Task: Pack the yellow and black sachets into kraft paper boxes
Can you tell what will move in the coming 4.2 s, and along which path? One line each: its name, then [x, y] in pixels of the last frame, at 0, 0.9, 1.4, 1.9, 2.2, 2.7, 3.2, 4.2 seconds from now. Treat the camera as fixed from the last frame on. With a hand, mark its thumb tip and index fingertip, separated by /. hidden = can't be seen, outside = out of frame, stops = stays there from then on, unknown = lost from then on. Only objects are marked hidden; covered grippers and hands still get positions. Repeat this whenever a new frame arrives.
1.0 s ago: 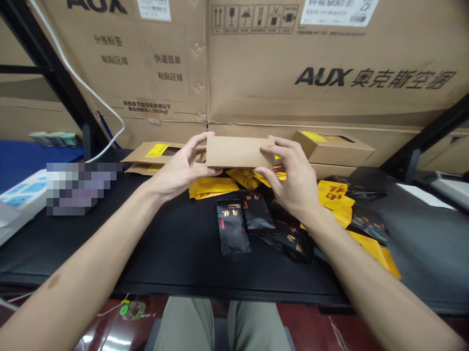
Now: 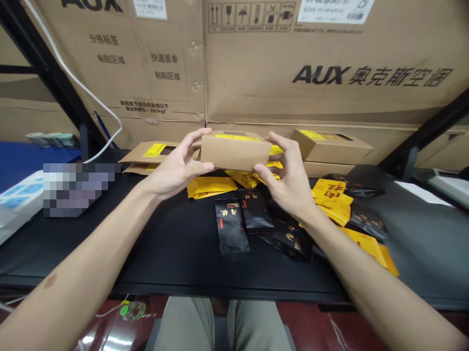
kraft paper box with window and yellow label: [234, 151] [213, 119] [170, 135] [149, 185] [149, 185] [157, 185] [158, 182] [161, 183]
yellow sachet: hidden hidden hidden hidden hidden hidden [228, 156] [170, 48]
left hand: [218, 169]/[215, 133] [202, 131]/[204, 140] [166, 164]/[151, 154] [143, 219]/[126, 195] [150, 219]/[131, 190] [156, 221]/[142, 190] [155, 223]/[141, 190] [155, 221]/[138, 191]
right hand: [253, 168]/[264, 135] [247, 178]/[241, 165] [247, 180]/[242, 170] [261, 171]/[257, 171] [260, 175]/[256, 177] [247, 173]/[245, 173] [226, 175]/[229, 168] unknown

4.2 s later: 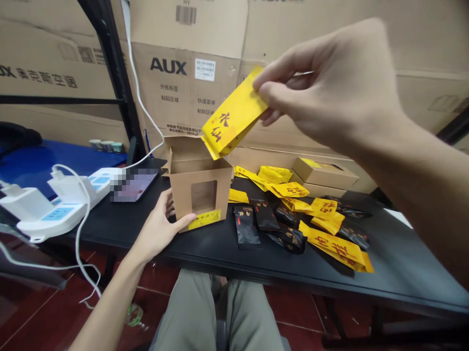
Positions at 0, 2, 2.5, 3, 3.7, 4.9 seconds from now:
yellow sachet: [234, 115] [203, 204] [205, 210] stops
yellow sachet: hidden hidden hidden hidden [254, 179] [250, 168]
left hand: [196, 211]/[181, 190] [198, 214]/[183, 191] [200, 219]/[187, 192] [200, 220]/[188, 192] [197, 214]/[184, 190] [198, 216]/[185, 193]
right hand: [265, 89]/[248, 97] [166, 136]/[184, 146] [177, 186]/[184, 179] unknown

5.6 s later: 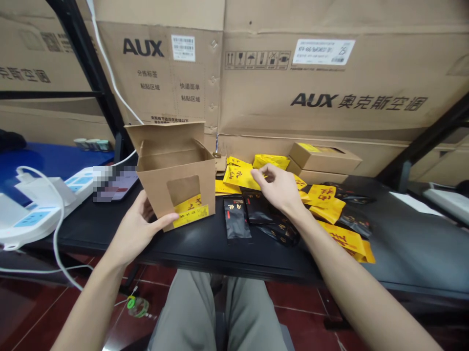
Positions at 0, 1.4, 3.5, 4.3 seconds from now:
kraft paper box with window and yellow label: [177, 179] [179, 180] [186, 182] [188, 182]
yellow sachet: [241, 175] [243, 176] [196, 193] [189, 205]
right hand: [255, 173]/[257, 179] [260, 173]/[257, 168] [177, 155]/[186, 152] [162, 187]/[166, 182]

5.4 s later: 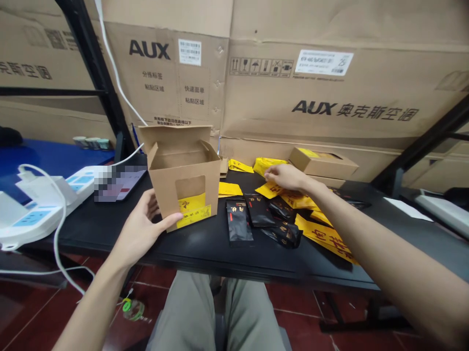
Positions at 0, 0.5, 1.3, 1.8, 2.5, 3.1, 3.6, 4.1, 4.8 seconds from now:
yellow sachet: [265, 167] [264, 167] [252, 179] [249, 184] [250, 184] [251, 185] [249, 148] [190, 143] [171, 139]
right hand: [267, 175]/[266, 179] [275, 170]/[275, 169] [265, 179]/[261, 173] [266, 185]/[260, 183] [264, 183]/[259, 183] [264, 183]/[261, 183] [271, 151]/[276, 147] [208, 141]/[192, 141] [165, 122]/[153, 118]

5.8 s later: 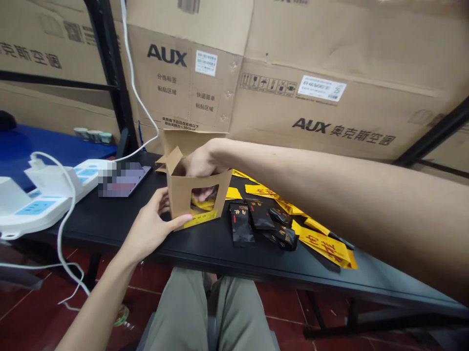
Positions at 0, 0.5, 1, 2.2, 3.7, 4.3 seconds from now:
yellow sachet: hidden hidden [268, 175] [261, 174] [252, 181] [253, 183]
right hand: [166, 153]/[194, 154] [160, 149]/[190, 158] [239, 128]/[238, 135] [261, 171]/[259, 171] [263, 179]/[261, 175] [263, 180]/[263, 179]

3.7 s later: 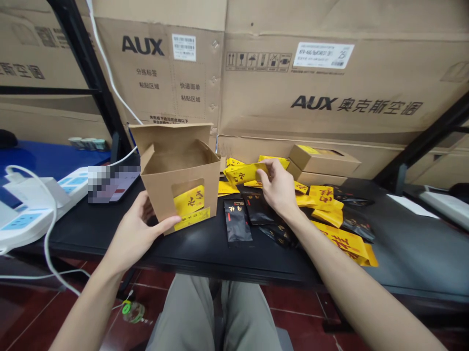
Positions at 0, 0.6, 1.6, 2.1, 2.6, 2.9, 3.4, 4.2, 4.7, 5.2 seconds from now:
yellow sachet: [245, 174] [247, 175] [141, 115] [150, 152] [186, 195] [188, 196] stops
right hand: [259, 171]/[257, 166] [259, 172]/[259, 170] [155, 85]/[131, 89] [176, 134]/[154, 114] [200, 165]/[196, 172] [170, 161]/[172, 164] [184, 170]/[181, 169] [268, 160]/[273, 165] [282, 171]/[283, 166] unknown

